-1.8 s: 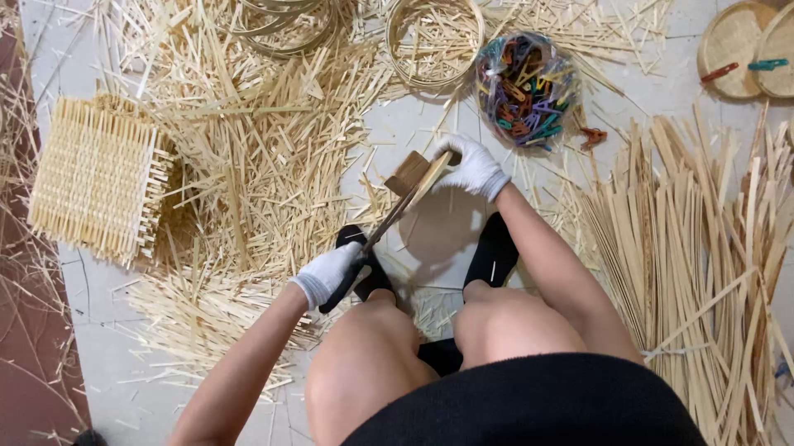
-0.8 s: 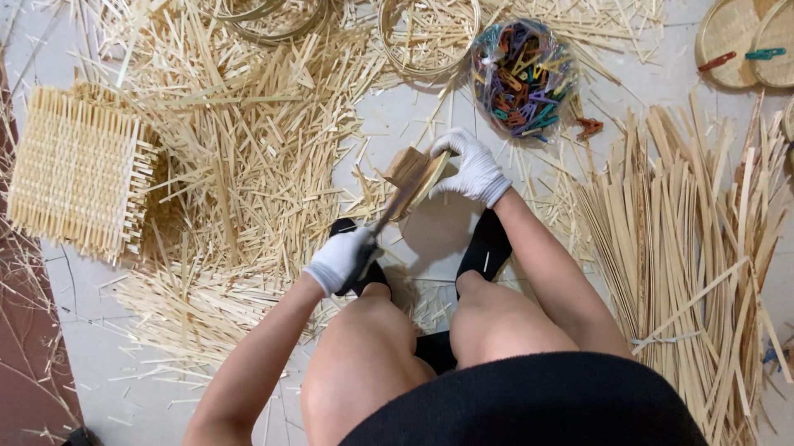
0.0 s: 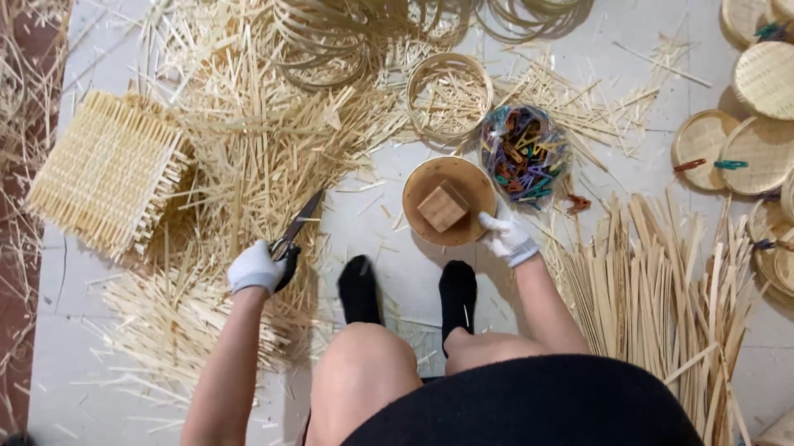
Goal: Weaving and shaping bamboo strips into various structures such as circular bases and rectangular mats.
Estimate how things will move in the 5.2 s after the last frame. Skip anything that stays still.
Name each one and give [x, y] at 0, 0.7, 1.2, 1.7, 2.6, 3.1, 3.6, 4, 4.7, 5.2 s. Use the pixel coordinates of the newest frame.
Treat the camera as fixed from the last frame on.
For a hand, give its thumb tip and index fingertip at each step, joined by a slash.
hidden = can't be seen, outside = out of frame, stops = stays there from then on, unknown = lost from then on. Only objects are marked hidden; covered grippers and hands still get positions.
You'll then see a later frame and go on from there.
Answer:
black-handled scissors: [290, 235] [290, 258] stops
round wooden mold with block handle: [448, 202] [409, 253] [408, 256] [410, 255] [263, 195] stops
round woven bamboo tray: [448, 202] [409, 248] [410, 251] [409, 257] [403, 250] [408, 240] [406, 251] [408, 243] [402, 243] [409, 251]
left hand: [295, 250]/[270, 258] [392, 204]/[397, 213] [396, 206]/[400, 218] [414, 266]/[433, 252] [370, 228]/[370, 229] [372, 215]/[370, 222] [383, 220]/[378, 221] [380, 211]/[378, 213] [380, 210]/[380, 208] [388, 217]/[383, 218]
right hand: [481, 215]/[478, 185] [432, 211]/[430, 219] [432, 212]/[431, 222] [432, 219]/[434, 217] [410, 211]/[407, 210] [419, 203]/[418, 200] [402, 210]/[405, 209] [438, 217]/[444, 215] [434, 223]/[438, 219] [410, 213]/[416, 211]

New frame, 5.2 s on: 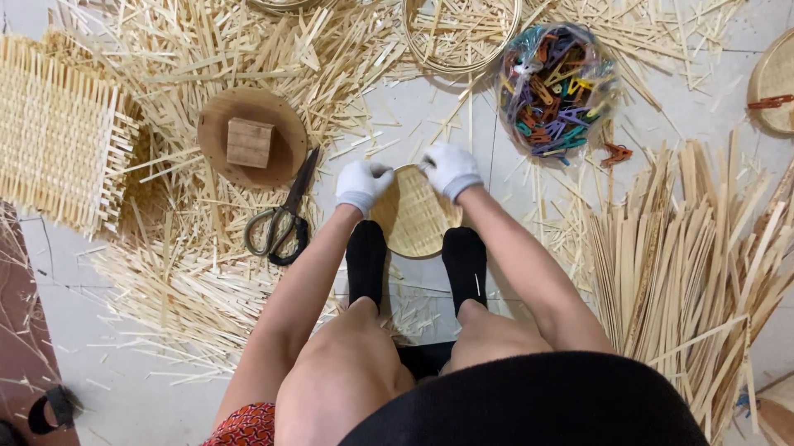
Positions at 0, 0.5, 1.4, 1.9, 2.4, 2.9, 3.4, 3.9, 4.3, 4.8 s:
round woven bamboo tray: [416, 212] [413, 212] [437, 201] [437, 202] [434, 198] [421, 211] [422, 215] [422, 214] [423, 215] [415, 217]
long thin bamboo strip: hidden hidden hidden hidden [629, 209] [572, 156] [567, 140] [569, 137] [573, 159] [526, 218]
left hand: [392, 173]/[387, 172] [385, 178]/[383, 175] [402, 192]/[395, 191] [400, 192]/[393, 192] [398, 190]/[390, 188] [387, 195]/[391, 175] [389, 191]/[393, 173] [389, 192]/[393, 171] [399, 182]/[397, 174] [396, 181]/[394, 177]
right hand: [418, 168]/[424, 166] [420, 165]/[421, 165] [623, 270]/[626, 272] [647, 282]/[652, 284] [617, 201]/[625, 192] [450, 168]/[450, 165] [452, 168]/[447, 164] [446, 166]/[443, 162] [447, 167]/[443, 164] [431, 181]/[436, 174]

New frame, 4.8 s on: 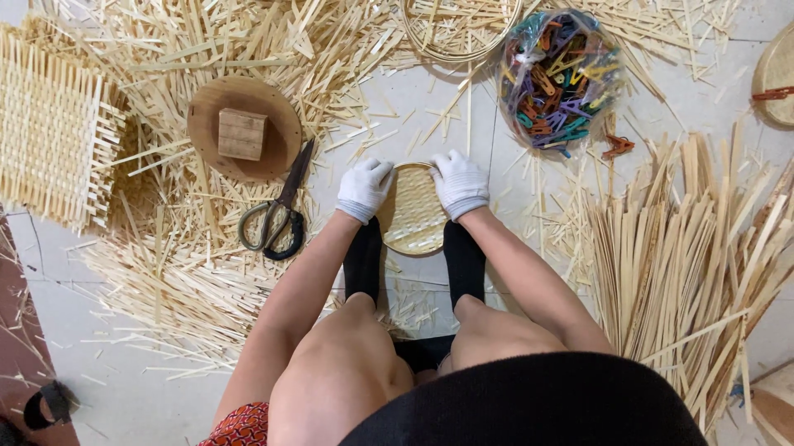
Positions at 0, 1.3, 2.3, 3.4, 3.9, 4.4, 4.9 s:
round woven bamboo tray: [413, 209] [416, 214] [413, 209] [412, 210] [413, 211] [416, 211] [444, 191]
long thin bamboo strip: [527, 211] [491, 222] [477, 206] [503, 214] [505, 219] [508, 224] [476, 202]
yellow clothespin: hidden hidden [468, 149] [431, 156] [416, 158] [419, 166] [396, 195]
left hand: [394, 172]/[392, 168] [398, 172]/[399, 166] [394, 169]/[397, 164] [395, 170]/[397, 165] [398, 169]/[397, 164] [401, 170]/[399, 166] [373, 178]/[378, 188]
right hand: [430, 172]/[436, 166] [549, 62]/[569, 58] [483, 130]/[484, 123] [432, 162]/[431, 148] [417, 165]/[431, 133] [437, 188]/[448, 171] [441, 140]/[435, 142]

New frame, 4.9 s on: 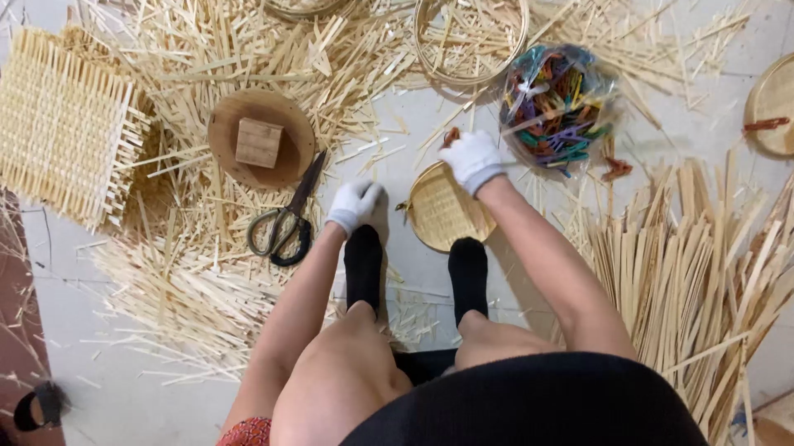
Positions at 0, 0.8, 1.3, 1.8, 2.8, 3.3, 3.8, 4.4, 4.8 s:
round woven bamboo tray: [452, 206] [429, 221] [425, 228] [424, 225] [429, 222] [432, 213] stops
long thin bamboo strip: [483, 218] [434, 181] [422, 187] [507, 216] [440, 180] [433, 171] [430, 174] hidden hidden
yellow clothespin: [404, 208] [399, 259] [402, 269] [400, 267] [438, 270] [476, 226] [474, 221] [471, 215] [469, 211]
left hand: [383, 190]/[387, 200] [394, 210]/[386, 209] [394, 205]/[383, 207] [407, 191]/[413, 181] [418, 178]/[426, 165] [393, 204]/[388, 191] [387, 213]/[402, 175] [439, 179]/[439, 173] [426, 172]/[428, 169]
right hand: [451, 157]/[444, 159] [451, 184]/[449, 170] [437, 190]/[434, 180] [430, 176]/[436, 174] [456, 190]/[455, 182] [460, 166]/[466, 161] [454, 183]/[451, 176] [455, 178]/[459, 173] [466, 183]/[473, 183]

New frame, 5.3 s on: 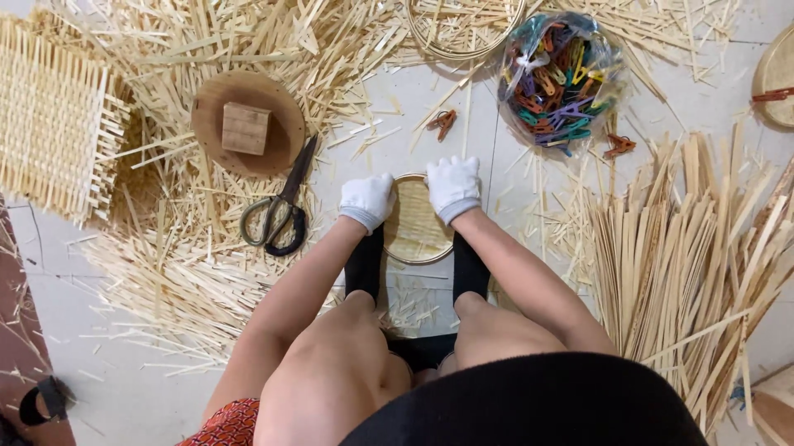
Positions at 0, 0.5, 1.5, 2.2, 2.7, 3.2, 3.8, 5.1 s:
round wooden mold with block handle: [248, 124] [248, 124] [248, 124] [248, 124] [248, 124] [248, 124] [248, 124] [413, 217]
yellow clothespin: hidden hidden [430, 180] [450, 184] hidden hidden hidden hidden
square woven bamboo mat: [53, 119] [53, 119] [53, 119] [53, 119] [53, 119] [19, 125] [280, 145] [411, 209]
left hand: [392, 189]/[386, 187] [398, 183]/[390, 185] [398, 182]/[390, 186] [340, 179]/[344, 183] [41, 215]/[19, 204] [7, 215]/[8, 211] [244, 295]/[256, 288] [421, 237]/[429, 198]
right hand: [425, 181]/[432, 177] [431, 179]/[440, 176] [433, 187]/[438, 176] [458, 188]/[453, 180] unknown

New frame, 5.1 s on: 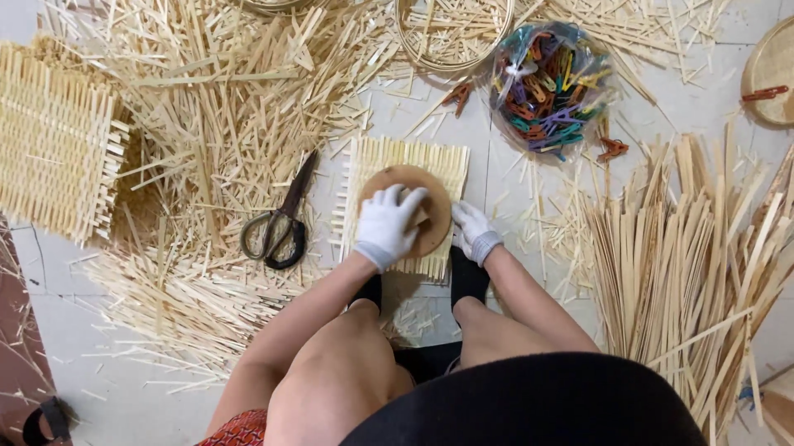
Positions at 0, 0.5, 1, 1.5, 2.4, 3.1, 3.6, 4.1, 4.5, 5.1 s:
round wooden mold with block handle: [404, 211] [405, 205] [404, 203] [409, 176] hidden hidden hidden hidden hidden hidden
square woven bamboo mat: [403, 204] [406, 205] [405, 203] [418, 157] [415, 184] [411, 178] [410, 181] [410, 181] [407, 179] [407, 165]
left hand: [412, 227]/[418, 188] [414, 223]/[424, 181] [415, 222]/[424, 181] [344, 183]/[328, 150] [388, 233]/[413, 196] [379, 230]/[411, 199] [387, 184]/[381, 136] [386, 176]/[380, 127] [386, 176]/[380, 124] [403, 203]/[404, 167]
right hand: [454, 205]/[453, 199] [453, 204]/[454, 198] [454, 202]/[450, 197] [439, 202]/[435, 184] [442, 227]/[431, 186] [432, 236]/[432, 177] [428, 200]/[438, 126] [429, 200]/[436, 125] [428, 200]/[433, 127] [423, 197]/[417, 165]

